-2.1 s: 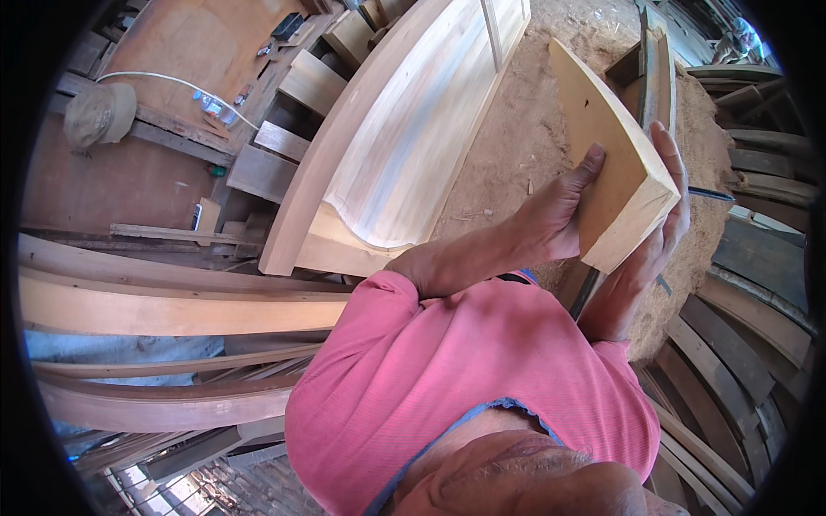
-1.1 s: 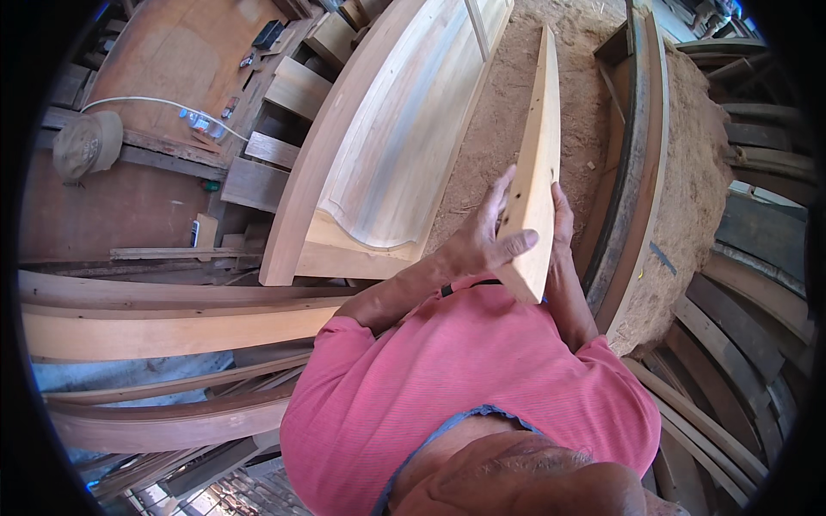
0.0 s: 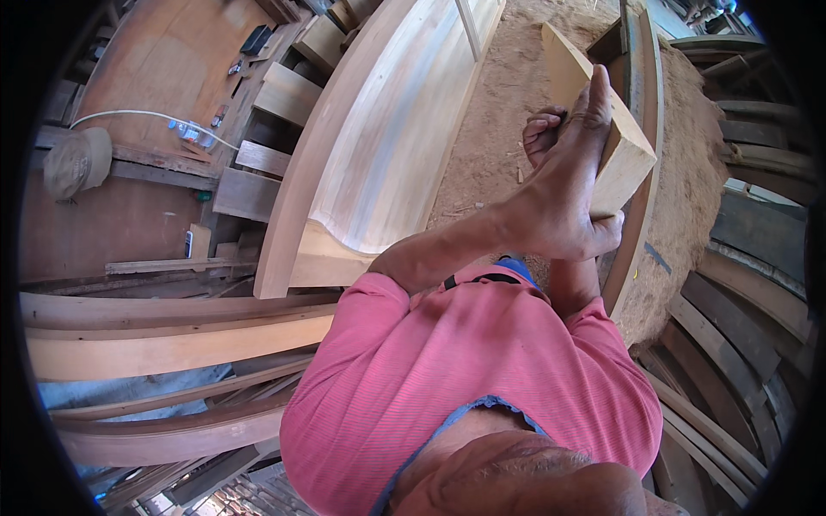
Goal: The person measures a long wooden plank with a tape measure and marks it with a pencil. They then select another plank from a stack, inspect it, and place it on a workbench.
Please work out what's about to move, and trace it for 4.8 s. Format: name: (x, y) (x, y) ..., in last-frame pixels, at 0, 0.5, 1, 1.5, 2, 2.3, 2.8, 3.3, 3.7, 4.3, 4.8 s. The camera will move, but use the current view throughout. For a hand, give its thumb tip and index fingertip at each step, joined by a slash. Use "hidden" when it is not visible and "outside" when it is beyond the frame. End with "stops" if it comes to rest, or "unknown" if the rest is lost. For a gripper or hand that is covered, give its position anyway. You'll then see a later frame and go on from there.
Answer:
long light wooden plank: (577, 85) (574, 80) (555, 117) (556, 124) (572, 75) (567, 69) (556, 95) (542, 150) (519, 151) (565, 75) (568, 55)
left hand: (610, 223)/(587, 77) (610, 223)/(588, 79) (555, 263)/(551, 150) (548, 273)/(543, 174) (607, 218)/(583, 70) (614, 214)/(582, 69) (565, 238)/(581, 115) (510, 299)/(553, 264) (464, 259)/(474, 226) (591, 200)/(557, 88) (616, 165)/(570, 55)
right hand: (579, 128)/(553, 121) (578, 126)/(552, 120) (547, 151)/(527, 148) (550, 169)/(528, 172) (578, 126)/(550, 117) (577, 122)/(547, 111) (579, 147)/(551, 136) (549, 196)/(538, 196) (528, 180)/(512, 176) (575, 110)/(549, 97) (583, 90)/(558, 77)

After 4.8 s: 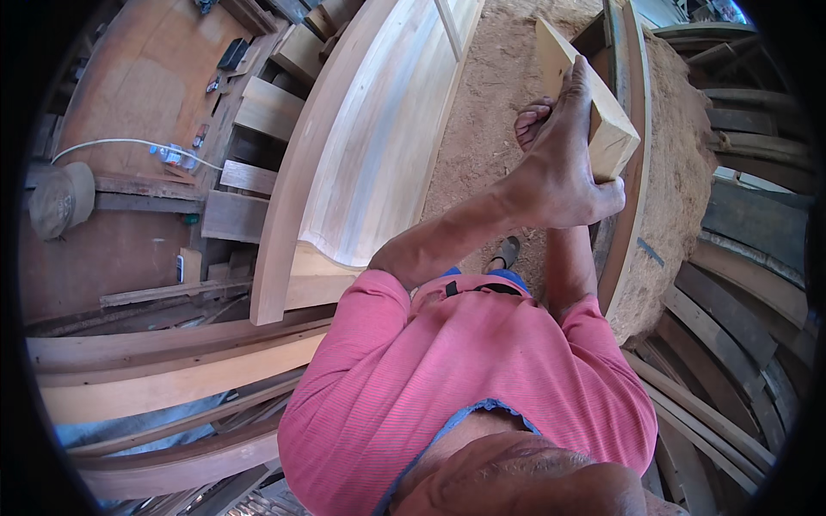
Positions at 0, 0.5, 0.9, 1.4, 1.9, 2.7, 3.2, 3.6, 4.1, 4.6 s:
long light wooden plank: (561, 67) (542, 134) (544, 152) (552, 160) (574, 175) (587, 166) (570, 139) (569, 125) (563, 155) (561, 155)
dark blue pencil: hidden hidden hidden hidden hidden hidden (613, 251) (603, 138) (605, 177) hidden
left hand: (613, 188)/(565, 70) (540, 289)/(536, 218) (519, 331)/(540, 270) (527, 338)/(556, 273) (557, 343)/(586, 283) (570, 188)/(557, 187) (570, 140)/(575, 160) (575, 148)/(576, 167) (574, 155)/(569, 168) (560, 138)/(565, 162)
right hand: (575, 99)/(549, 87) (543, 187)/(522, 189) (535, 233)/(515, 234) (540, 241)/(517, 244) (568, 246)/(546, 250) (591, 258)/(573, 267) (592, 235)/(586, 252) (581, 127)/(582, 138) (590, 164)/(586, 173) (571, 206)/(553, 210)

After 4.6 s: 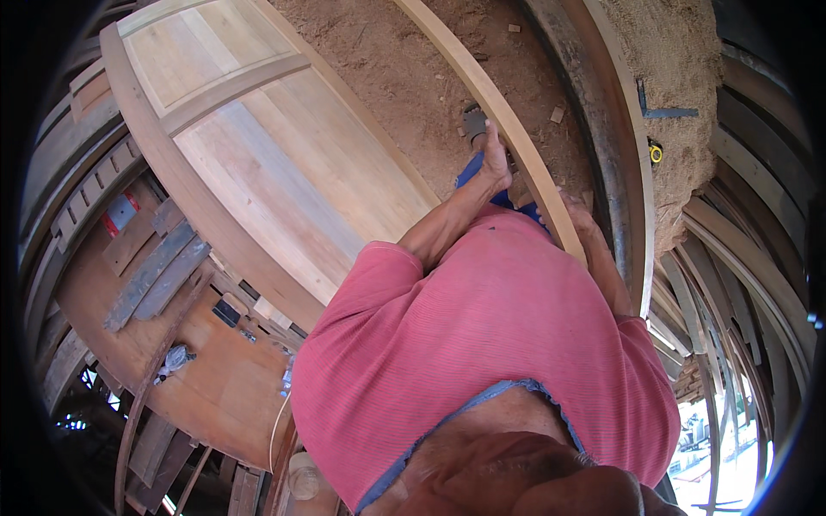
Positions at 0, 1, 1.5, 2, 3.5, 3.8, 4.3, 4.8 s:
long light wooden plank: (506, 125) (484, 97) (487, 102) (492, 121) (505, 106) (507, 100) (598, 131) (652, 176)
dark blue pencil: hidden hidden hidden (603, 188) hidden (590, 136) (568, 237) (700, 391)
left hand: (488, 119)/(517, 123) (497, 90)/(477, 83) (525, 131)/(504, 127) (440, 76)/(464, 75) (529, 138)/(553, 138) (530, 125)/(555, 131) (534, 66)/(576, 67) (502, 33)/(545, 17)
right hand: (557, 186)/(542, 198) (551, 174)/(539, 191) (554, 188)/(539, 209) (563, 221)/(579, 207) (555, 158)/(555, 149) (560, 148)/(568, 136) (572, 259)/(557, 247) (703, 417)/(733, 388)

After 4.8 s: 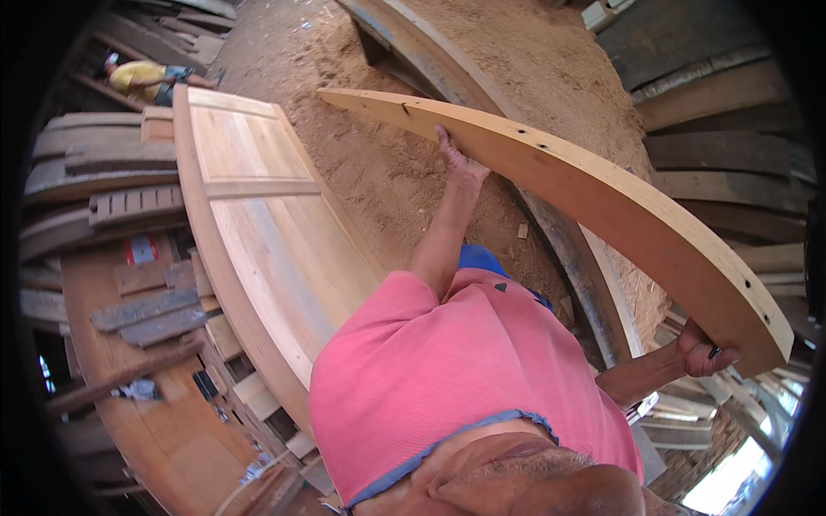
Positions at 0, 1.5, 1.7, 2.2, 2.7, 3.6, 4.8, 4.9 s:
long light wooden plank: (529, 161) (573, 336) (576, 345) (569, 345) (531, 325) (586, 392) stops
dark blue pencil: (714, 351) (667, 330) (677, 355) (674, 353) (700, 430) (656, 399) (667, 398) (666, 400)
left hand: (432, 126)/(461, 114) (502, 322)/(533, 281) (497, 316)/(526, 275) (493, 310)/(519, 276) (482, 325)/(499, 299) (588, 425)/(487, 333) (590, 435)/(473, 324) (588, 436)/(473, 324)
right hand: (733, 365)/(750, 319) (584, 418)/(594, 374) (591, 432)/(600, 407) (579, 434)/(585, 418) (625, 465)/(656, 427) (571, 438)/(609, 418) stops

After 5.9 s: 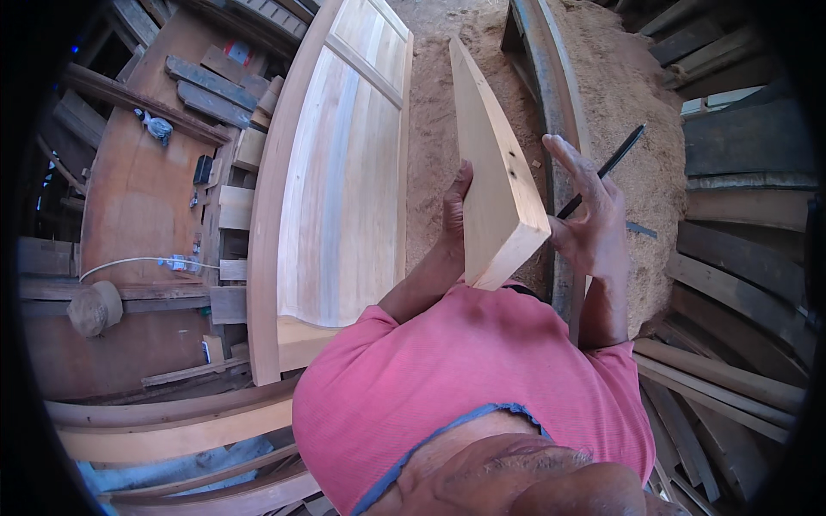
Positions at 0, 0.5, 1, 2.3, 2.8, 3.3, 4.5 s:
long light wooden plank: (490, 161) (522, 134) (526, 130) (524, 177) (520, 157) (532, 98) (574, 43)
dark blue pencil: (603, 172) (611, 173) (613, 164) (584, 179) (603, 167) (639, 144) hidden
left hand: (466, 161)/(504, 161) (486, 123)/(549, 125) (486, 117)/(549, 120) (517, 193)/(554, 199) (535, 200)/(566, 220) (493, 97)/(549, 96) (537, 109)/(542, 129)
right hand: (530, 219)/(554, 144) (524, 208)/(579, 127) (528, 195)/(580, 115) (562, 185)/(554, 194) (556, 198)/(553, 210) (520, 215)/(615, 96) (740, 148)/(756, 157)

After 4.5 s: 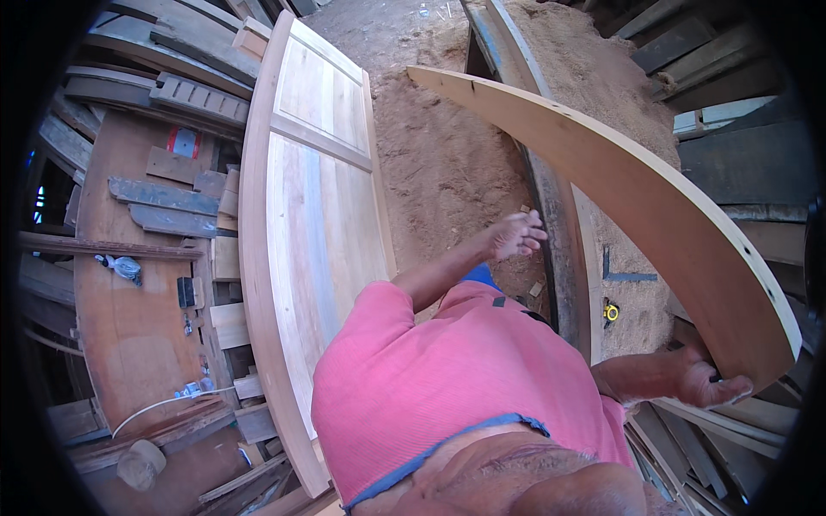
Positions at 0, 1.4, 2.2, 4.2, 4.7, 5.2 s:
long light wooden plank: (594, 161) (522, 154) (600, 224) outside outside (448, 14)
left hand: (534, 212)/(539, 224) (490, 140)/(492, 149) (499, 106)/(497, 111) outside outside outside/(452, 5)
right hand: (747, 385)/(767, 355) (722, 391)/(738, 388) (699, 388)/(707, 380) unknown

